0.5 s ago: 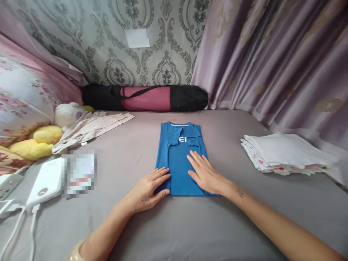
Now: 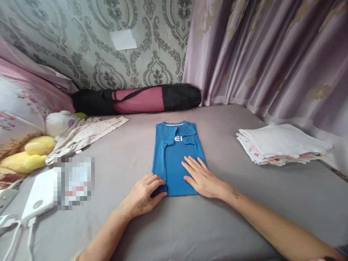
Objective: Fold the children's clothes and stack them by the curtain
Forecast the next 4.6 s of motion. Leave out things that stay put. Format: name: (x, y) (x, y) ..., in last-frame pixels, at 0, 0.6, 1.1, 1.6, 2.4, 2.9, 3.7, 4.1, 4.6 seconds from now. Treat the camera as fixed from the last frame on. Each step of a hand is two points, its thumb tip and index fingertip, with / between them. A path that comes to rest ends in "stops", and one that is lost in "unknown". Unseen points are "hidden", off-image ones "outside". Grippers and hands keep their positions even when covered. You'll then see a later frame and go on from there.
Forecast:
left hand: (164, 191)/(167, 185) (160, 180)/(165, 170) (166, 169)/(168, 167) (158, 132)/(161, 130) (157, 128)/(160, 127) unknown
right hand: (184, 178)/(181, 163) (180, 148)/(176, 150) (178, 127)/(180, 127) (174, 128)/(173, 128) (165, 136)/(159, 137) (167, 132)/(161, 132) (157, 138)/(161, 130) (181, 123)/(186, 118) (182, 128)/(189, 124)

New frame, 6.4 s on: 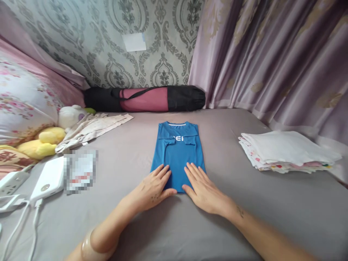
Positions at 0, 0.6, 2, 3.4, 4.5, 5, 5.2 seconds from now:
blue children's shirt: (178, 155) (178, 155) (179, 149) stops
left hand: (173, 191)/(174, 172) (172, 186)/(171, 190) (156, 165)/(157, 166) (169, 171)/(172, 157) (171, 168)/(170, 155) (166, 163)/(165, 152) (165, 163)/(162, 152)
right hand: (184, 187)/(184, 168) (183, 194)/(176, 180) (204, 165)/(205, 172) (190, 171)/(185, 157) (187, 168)/(183, 156) (191, 163)/(190, 150) (192, 162)/(194, 150)

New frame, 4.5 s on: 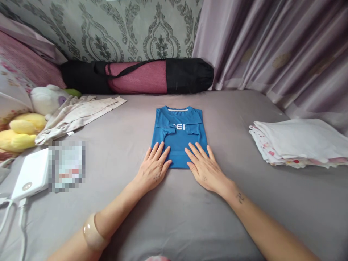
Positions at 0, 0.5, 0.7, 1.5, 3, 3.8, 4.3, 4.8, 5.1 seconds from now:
left hand: (171, 162)/(170, 147) (165, 157)/(164, 143) (164, 156)/(161, 143) (158, 155)/(159, 144) (142, 149)/(146, 141) (147, 150)/(147, 152) (152, 153)/(150, 154) (152, 152)/(151, 152) (153, 152)/(153, 151)
right hand: (189, 162)/(185, 148) (194, 157)/(193, 142) (196, 156)/(198, 141) (186, 144)/(191, 132) (155, 149)/(157, 137) (155, 147)/(154, 134) (208, 150)/(205, 148) (206, 152)/(205, 150) (205, 151)/(202, 151)

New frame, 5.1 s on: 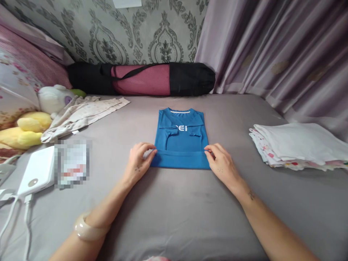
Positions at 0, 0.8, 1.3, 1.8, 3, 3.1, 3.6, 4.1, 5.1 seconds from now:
left hand: (157, 152)/(157, 150) (165, 163)/(169, 159) (159, 159)/(168, 154) (155, 158)/(168, 151) unknown
right hand: (207, 152)/(204, 152) (195, 168)/(195, 154) (207, 159)/(197, 154) (214, 159)/(197, 152) (208, 147)/(208, 152) (207, 141)/(207, 145) (205, 127)/(204, 129) (205, 123)/(205, 125) (199, 122)/(197, 120)

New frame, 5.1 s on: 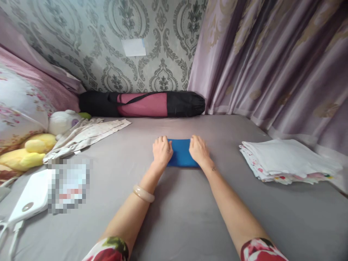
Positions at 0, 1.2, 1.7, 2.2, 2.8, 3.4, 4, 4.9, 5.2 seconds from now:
left hand: (170, 142)/(166, 139) (170, 146)/(161, 139) (178, 150)/(173, 143) (175, 146)/(169, 138) (174, 145)/(167, 138) (171, 144)/(167, 139) (154, 139)/(155, 135) (149, 137)/(152, 135) (148, 136)/(150, 135)
right hand: (193, 140)/(192, 138) (191, 146)/(196, 140) (181, 150)/(182, 141) (188, 146)/(190, 138) (186, 146)/(188, 138) (182, 147)/(185, 140) (172, 148)/(177, 141) (158, 145)/(162, 138) (154, 148)/(157, 139)

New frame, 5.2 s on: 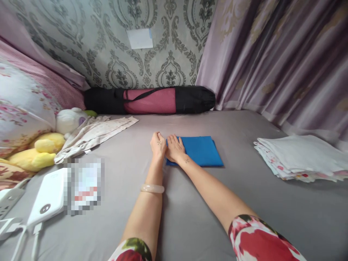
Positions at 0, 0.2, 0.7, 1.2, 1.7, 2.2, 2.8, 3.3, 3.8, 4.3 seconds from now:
left hand: (159, 134)/(160, 132) (159, 134)/(160, 132) (158, 134)/(159, 133) (160, 134)/(161, 132) (166, 135)/(167, 133) (177, 140)/(179, 137) (180, 143)/(180, 138) (183, 145)/(181, 139) (184, 145)/(178, 138) (197, 151)/(190, 142)
right hand: (165, 146)/(168, 137) (166, 145)/(168, 137) (163, 152)/(166, 142) (167, 146)/(170, 137) (170, 147)/(172, 139) (181, 149)/(182, 140) (189, 146)/(190, 137) (189, 146)/(191, 138) (198, 143)/(202, 136) (200, 144)/(200, 137)

